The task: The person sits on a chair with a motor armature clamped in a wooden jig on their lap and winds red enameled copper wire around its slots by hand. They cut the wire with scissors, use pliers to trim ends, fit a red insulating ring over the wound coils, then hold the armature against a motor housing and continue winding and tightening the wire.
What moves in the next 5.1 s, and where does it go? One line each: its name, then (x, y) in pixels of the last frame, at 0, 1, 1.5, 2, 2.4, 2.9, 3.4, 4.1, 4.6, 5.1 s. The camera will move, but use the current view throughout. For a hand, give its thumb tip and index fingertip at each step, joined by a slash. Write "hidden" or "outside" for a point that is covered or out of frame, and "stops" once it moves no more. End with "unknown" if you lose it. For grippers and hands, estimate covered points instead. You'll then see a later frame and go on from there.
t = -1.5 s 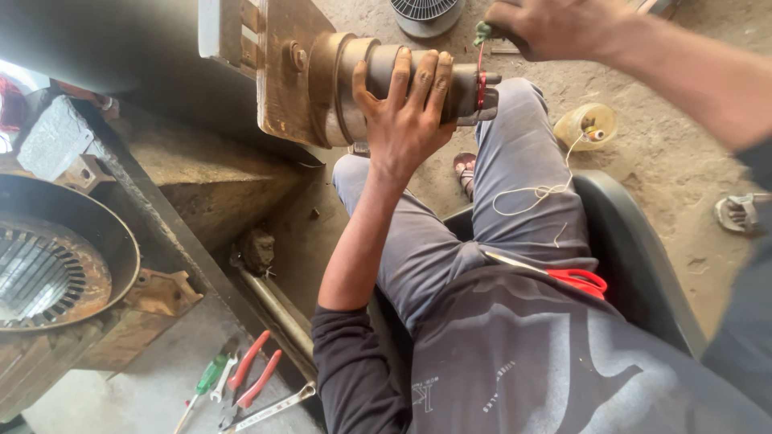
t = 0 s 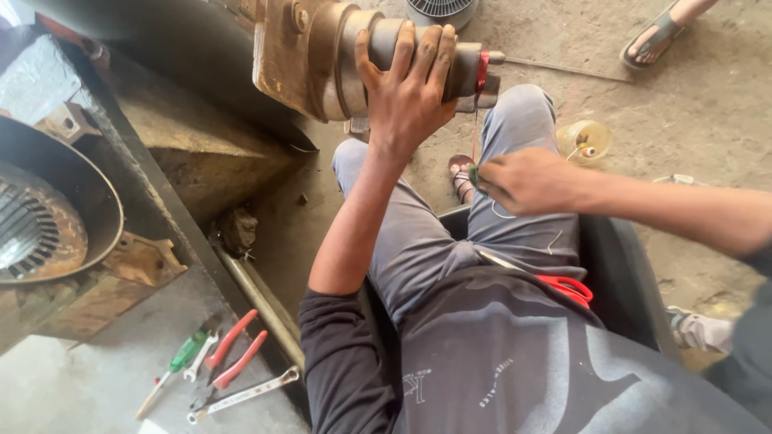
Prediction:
stepped wooden winding jig: (356, 63) (356, 64) (360, 66) (361, 69) (373, 69) (370, 73) (364, 69) (362, 67) stops
red enameled copper wire: (482, 72) (486, 72) (489, 78) (489, 79) (496, 81) (495, 86) (488, 79) stops
small green wire guide: (475, 176) (467, 177) (467, 178) (476, 157) (480, 129) (485, 88) (492, 37) (472, 144) stops
left hand: (447, 86)/(448, 31) (446, 82)/(445, 29) (448, 81)/(448, 31) (446, 89)/(446, 35) (464, 90)/(456, 38) (461, 93)/(456, 42) (450, 89)/(449, 36) stops
right hand: (487, 175)/(497, 169) (475, 176)/(476, 172) (478, 179)/(479, 177) (486, 163)/(485, 161) (495, 83)/(498, 78) (508, 82)/(506, 70) (496, 60)/(497, 52) (477, 146)/(475, 145) (472, 137)/(478, 135) (482, 136)/(488, 137)

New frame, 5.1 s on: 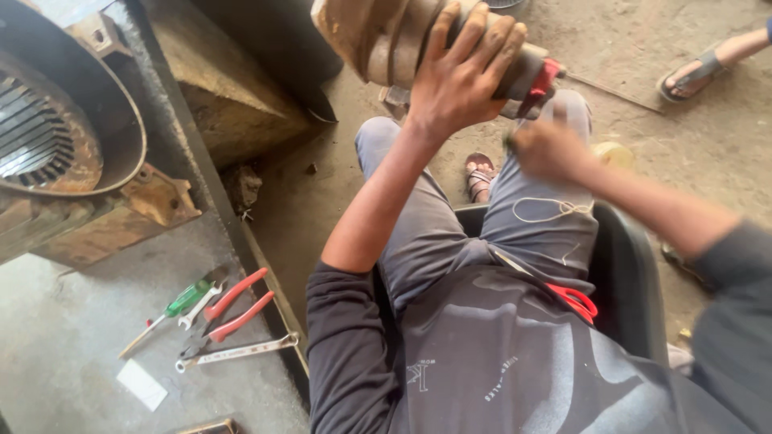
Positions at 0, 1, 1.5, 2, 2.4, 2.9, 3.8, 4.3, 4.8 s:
stepped wooden winding jig: (420, 41) (431, 49) (424, 49) (422, 53) (424, 52) (425, 52) (412, 59) (421, 13) (408, 70)
red enameled copper wire: (543, 82) (549, 89) (544, 88) (544, 87) (549, 87) (544, 80) (555, 47) (567, 13) (529, 98)
small green wire guide: (509, 142) hidden hidden hidden (527, 158) (474, 208) hidden hidden hidden
left hand: (510, 82)/(519, 22) (511, 92)/(529, 33) (503, 85)/(524, 27) (498, 90)/(522, 32) (501, 86)/(524, 29) (514, 85)/(520, 24) (480, 151)/(508, 65) (528, 73)/outside (495, 123)/(484, 69)
right hand: (522, 141)/(527, 143) (526, 139)/(521, 133) (544, 109)/(558, 114) (548, 74)/(560, 74) (534, 175)/(546, 172) (493, 219)/(495, 210) unknown

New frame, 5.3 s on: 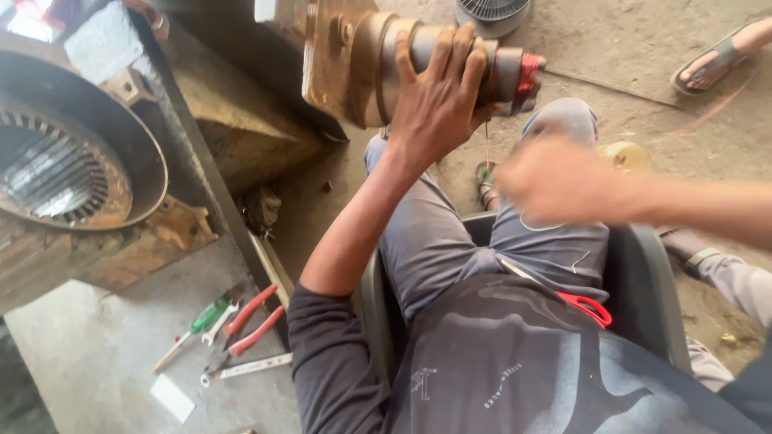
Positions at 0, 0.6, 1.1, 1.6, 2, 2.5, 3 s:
red enameled copper wire: (526, 80) (512, 71) (522, 54) (532, 97) (528, 71) (522, 64) (527, 82)
small green wire guide: (489, 178) (478, 249) (482, 203) (486, 165) (488, 138) (490, 136) hidden
left hand: (498, 107)/(476, 46) (483, 100)/(462, 43) (486, 88)/(468, 30) (477, 128)/(486, 61) (502, 100)/(483, 33) (495, 96)/(467, 28) (468, 102)/(472, 35)
right hand: (518, 190)/(527, 186) (504, 237)/(505, 235) (459, 197)/(443, 204) (527, 27)/(521, 8) (490, 143)/(491, 139) (491, 139)/(488, 137) (467, 99)/(468, 74)

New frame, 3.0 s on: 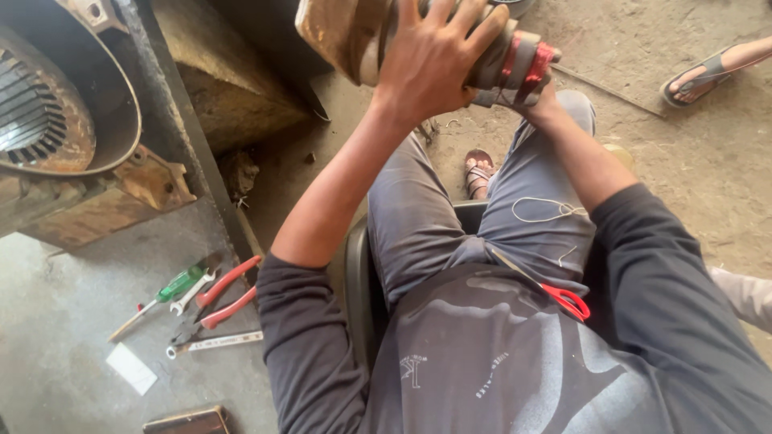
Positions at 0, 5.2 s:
stepped wooden winding jig: (413, 42) (454, 52)
red enameled copper wire: (537, 69) (558, 77)
left hand: (479, 81)/(497, 6) (516, 78)/(528, 27)
right hand: (473, 79)/(478, 53) (539, 80)/(542, 75)

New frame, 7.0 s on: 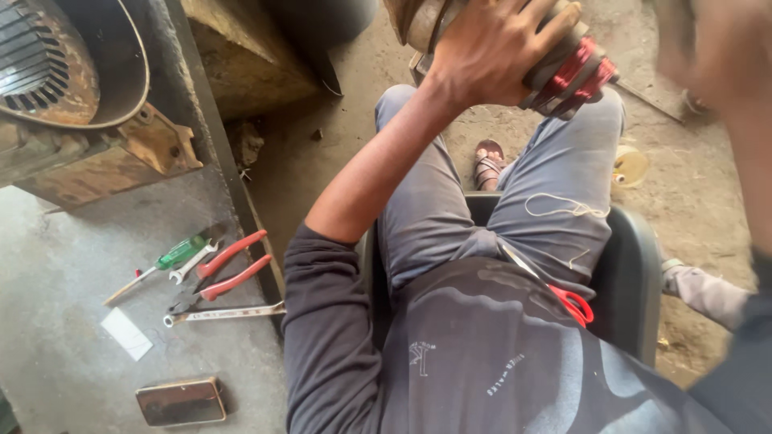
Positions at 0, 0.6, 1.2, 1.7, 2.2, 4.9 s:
stepped wooden winding jig: (486, 30) (483, 24) (495, 18) (502, 9) (492, 15) (488, 20)
red enameled copper wire: (581, 72) (585, 65) (598, 60) (603, 50) (593, 55) (593, 48)
small green wire guide: hidden hidden (508, 158) (514, 162) (537, 130) hidden
left hand: (555, 82)/(566, 11) (545, 72)/(564, 0) (561, 60)/outside (564, 56)/outside (557, 56)/outside (549, 54)/outside
right hand: (636, 69)/(640, 62) (554, 97)/(556, 94) (528, 170)/(526, 161) (541, 170)/(543, 162) (573, 129)/(569, 124) (531, 111)/(534, 107)

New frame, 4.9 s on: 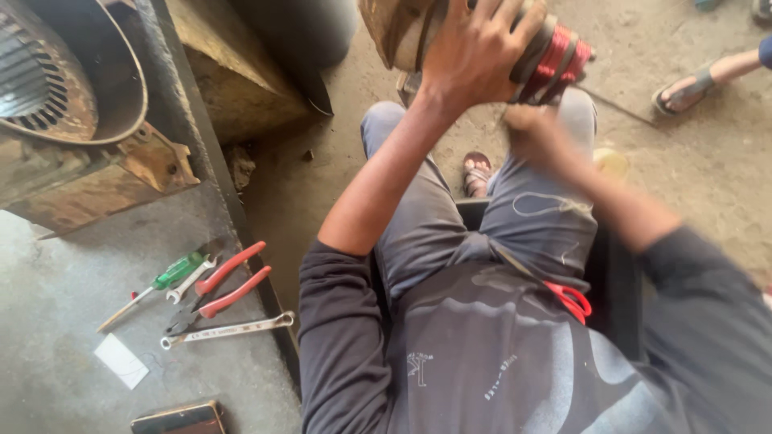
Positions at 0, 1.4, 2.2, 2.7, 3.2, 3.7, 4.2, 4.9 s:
stepped wooden winding jig: (464, 36) (457, 44) (456, 33) (459, 35) (469, 46) (455, 51) (436, 53) (441, 62)
red enameled copper wire: (562, 58) hidden (555, 63) (551, 72) (563, 82) (547, 91) (539, 80) (544, 87)
left hand: (523, 63)/(539, 3) (526, 71)/(538, 16) (521, 64)/(539, 3) (524, 69)/(537, 10) (539, 83)/(549, 20) (505, 122)/(540, 34) (500, 112)/(519, 42) (513, 121)/(521, 53)

